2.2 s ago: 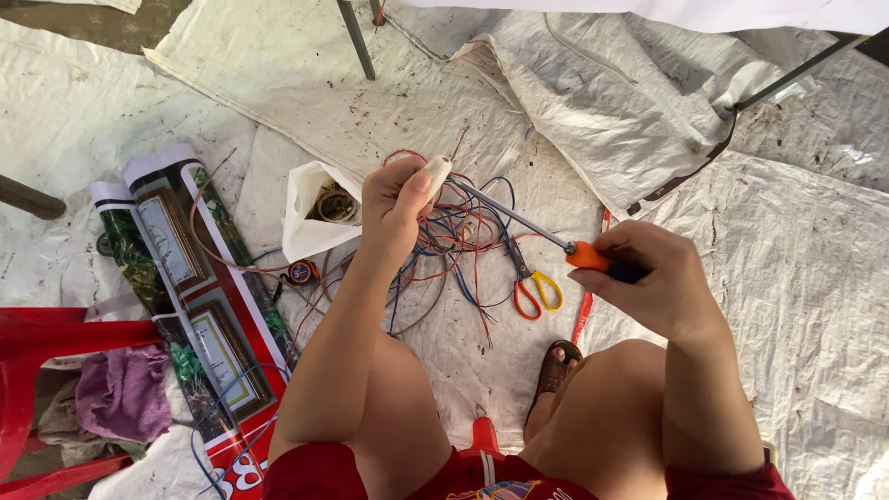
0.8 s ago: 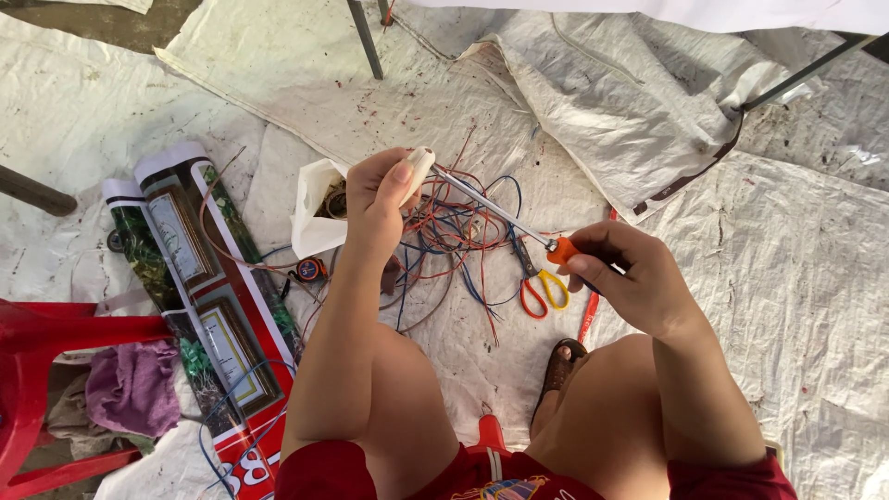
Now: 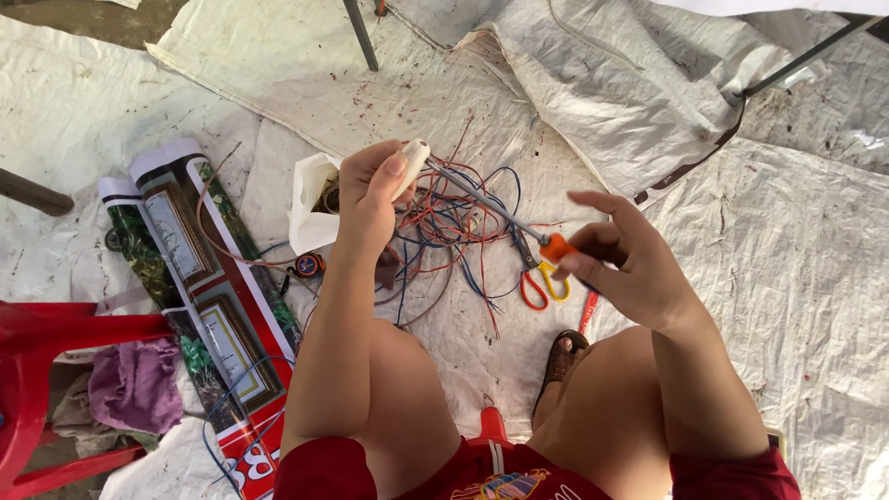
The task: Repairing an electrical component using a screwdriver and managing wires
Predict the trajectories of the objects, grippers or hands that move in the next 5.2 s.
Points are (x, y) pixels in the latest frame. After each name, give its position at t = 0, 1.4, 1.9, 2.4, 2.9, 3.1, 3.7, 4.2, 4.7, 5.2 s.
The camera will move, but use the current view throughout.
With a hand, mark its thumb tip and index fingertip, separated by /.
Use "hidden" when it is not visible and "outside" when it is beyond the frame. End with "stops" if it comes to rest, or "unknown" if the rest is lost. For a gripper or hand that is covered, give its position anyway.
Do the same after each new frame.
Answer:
screwdriver with orange and blue handle: (538, 236) (549, 250) (610, 207) (622, 213) (623, 196) (612, 183) (531, 228) (546, 234) (550, 232) (555, 243)
white plastic inline switch: (410, 165) (419, 171) (487, 205) (536, 236) (536, 215) (527, 199) (413, 158) (410, 160) (426, 158) (433, 161)
left hand: (403, 155)/(411, 185) (408, 155)/(420, 178) (488, 208)/(484, 222) (537, 240)/(537, 240) (523, 224)/(539, 219) (512, 209)/(536, 207) (387, 135)/(424, 175) (389, 138)/(421, 163) (408, 141)/(438, 162) (422, 157)/(437, 174)
right hand: (565, 266)/(574, 195) (592, 243)/(545, 234) (541, 263)/(582, 222) (533, 261)/(591, 231) (536, 238)/(589, 212) (528, 221)/(579, 199) (543, 255)/(535, 219) (558, 258)/(555, 225) (562, 255)/(559, 220) (567, 272)/(582, 234)

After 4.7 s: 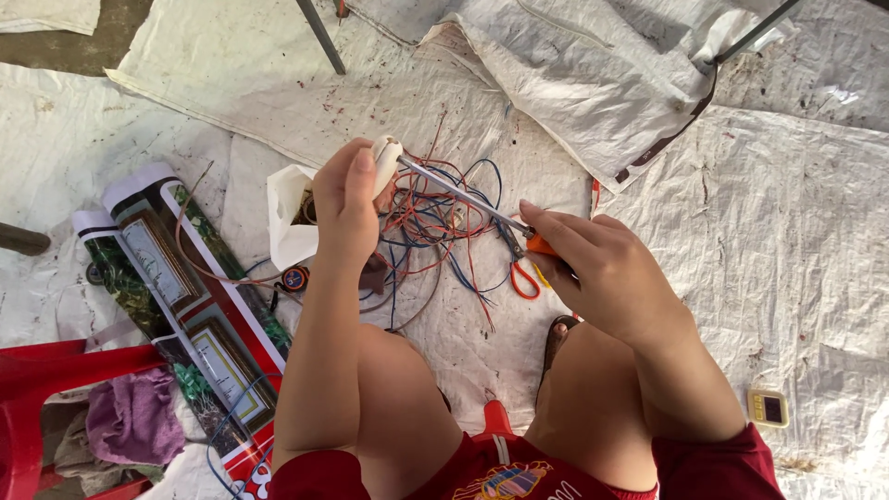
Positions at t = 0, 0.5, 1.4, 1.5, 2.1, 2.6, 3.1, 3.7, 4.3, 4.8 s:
left hand: (362, 150)/(398, 167) (375, 165)/(397, 180) (373, 157)/(386, 179) (377, 157)/(390, 183) (375, 151)/(402, 173) (372, 156)/(400, 175) (371, 154)/(390, 179) (371, 154)/(389, 181) (375, 150)/(391, 183) (366, 143)/(379, 185)
right hand: (532, 248)/(524, 213) (540, 264)/(552, 224) (543, 235)/(522, 219) (546, 229)/(525, 212) (539, 235)/(527, 201) (534, 265)/(518, 227) (530, 237)/(536, 178) (519, 257)/(530, 213) (521, 265)/(530, 217) (531, 231)/(528, 178)

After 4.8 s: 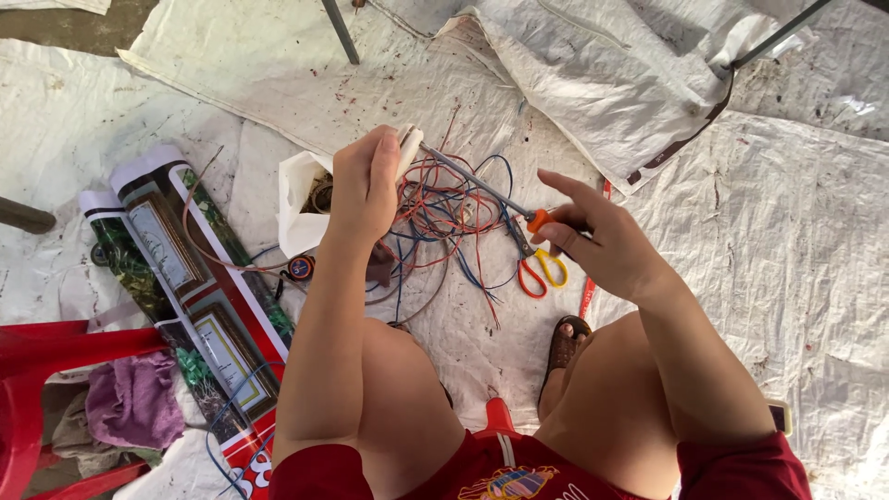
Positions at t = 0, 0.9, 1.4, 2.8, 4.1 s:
screwdriver with orange and blue handle: (522, 211) (527, 224) (538, 226) (612, 197) (559, 203)
white plastic inline switch: (408, 150) (413, 155) (395, 153) (514, 209) (410, 163)
left hand: (383, 132)/(394, 175) (392, 139)/(403, 179) (376, 130)/(411, 163) (507, 219)/(516, 204) (378, 146)/(433, 166)
right hand: (545, 228)/(543, 174) (558, 226)/(534, 189) (568, 224)/(529, 218) (519, 224)/(579, 213) (535, 243)/(565, 209)

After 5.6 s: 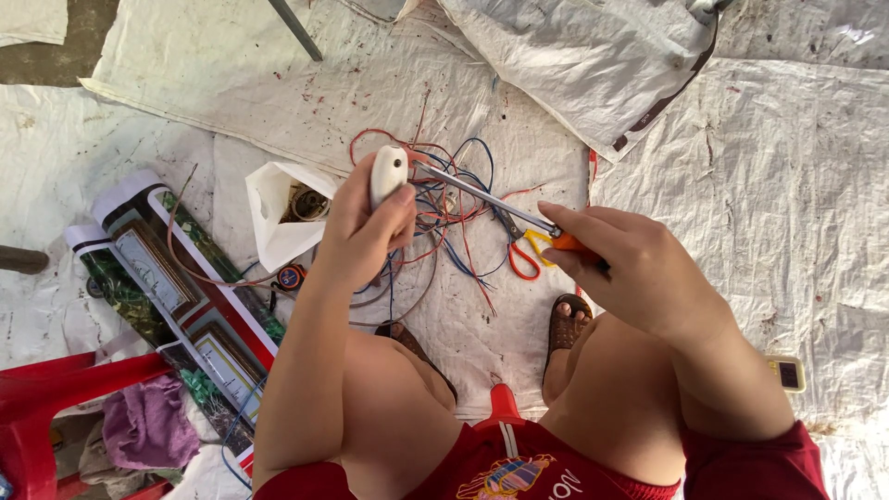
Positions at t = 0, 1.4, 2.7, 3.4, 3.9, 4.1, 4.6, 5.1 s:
left hand: (409, 186)/(421, 163) (418, 194)/(411, 161) (414, 195)/(407, 159) (406, 198)/(403, 163) (407, 195)/(406, 161) stops
right hand: (547, 251)/(538, 213) (573, 261)/(568, 199) (572, 267)/(572, 206) (577, 238)/(547, 217) (558, 265)/(566, 223) (559, 254)/(570, 209) (573, 236)/(543, 211) (545, 274)/(542, 214)

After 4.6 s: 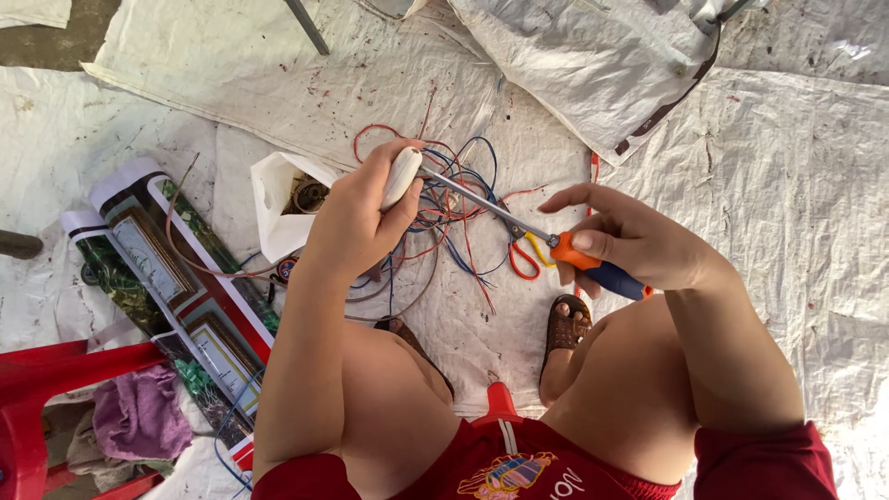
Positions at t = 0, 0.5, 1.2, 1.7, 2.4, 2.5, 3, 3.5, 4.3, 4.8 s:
right hand: (578, 234)/(549, 208) (548, 272)/(546, 213) (560, 240)/(540, 195) (558, 248)/(549, 184) (570, 284)/(542, 196) (562, 271)/(544, 197) (574, 238)/(540, 186) (565, 276)/(549, 188) (578, 233)/(545, 196) (567, 287)/(545, 196)

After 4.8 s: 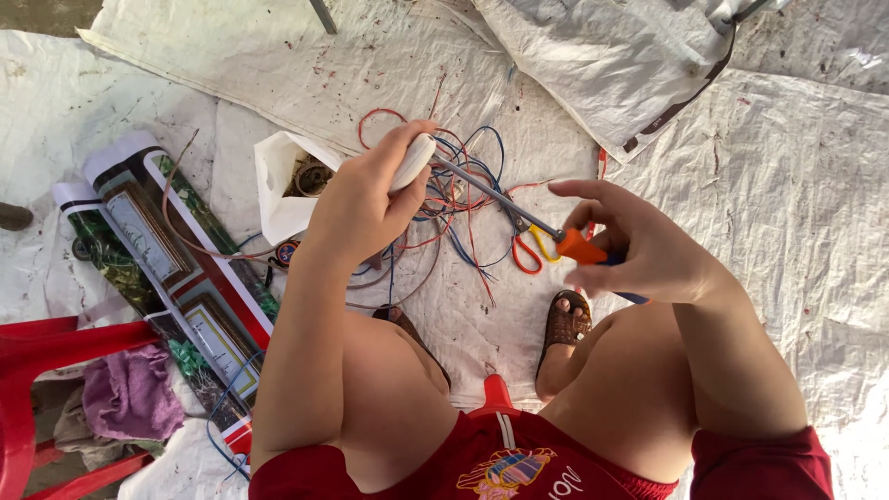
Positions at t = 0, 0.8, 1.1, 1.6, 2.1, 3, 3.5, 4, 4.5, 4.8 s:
screwdriver with orange and blue handle: (550, 231) (549, 222) (551, 232) (549, 231) (573, 165) (527, 148) (563, 181) (559, 227) (576, 245) (588, 232)
white plastic inline switch: (413, 161) (411, 159) (406, 159) (395, 153) (418, 163) (396, 184) (443, 205) (487, 218) (500, 202) (500, 202)
left hand: (420, 173)/(430, 131) (421, 172)/(429, 130) (419, 171)/(428, 129) (415, 166)/(420, 129) (423, 175)/(429, 123) (412, 185)/(394, 212) (458, 208)/(442, 201) (489, 203)/(478, 228) (494, 190)/(505, 182) (543, 205)/(557, 197)
right hand: (575, 284)/(556, 190) (584, 226)/(558, 189) (593, 228)/(555, 201) (587, 227)/(544, 202) (584, 203)/(586, 155) (542, 165)/(535, 145) (565, 193)/(568, 179) (558, 238)/(564, 232) (574, 254)/(579, 250) (585, 243)/(593, 236)

